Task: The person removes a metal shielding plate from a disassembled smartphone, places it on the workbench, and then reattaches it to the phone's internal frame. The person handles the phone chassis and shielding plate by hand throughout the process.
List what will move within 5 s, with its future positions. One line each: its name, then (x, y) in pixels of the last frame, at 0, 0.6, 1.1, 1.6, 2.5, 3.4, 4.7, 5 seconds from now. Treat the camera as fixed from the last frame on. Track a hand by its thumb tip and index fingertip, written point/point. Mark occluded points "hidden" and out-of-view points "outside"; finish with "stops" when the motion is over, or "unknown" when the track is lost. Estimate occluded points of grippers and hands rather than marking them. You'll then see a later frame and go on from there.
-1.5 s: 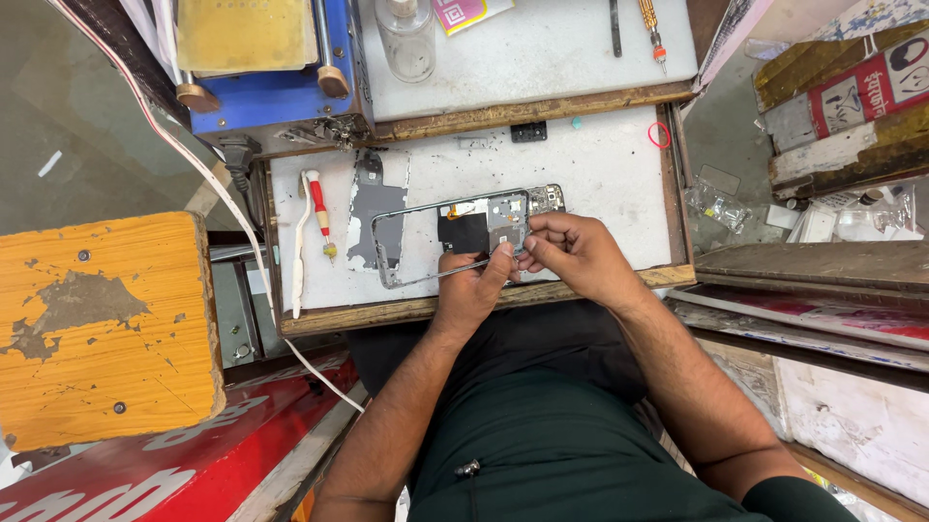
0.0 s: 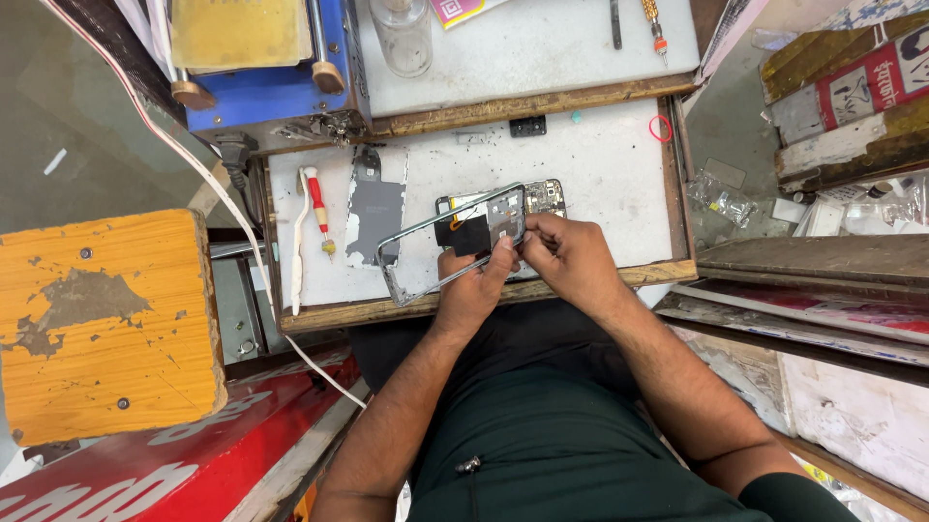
right hand: (526, 239)/(520, 232) (529, 232)/(527, 232) (531, 239)/(532, 234) (541, 231)/(531, 181) (539, 228)/(532, 191) stops

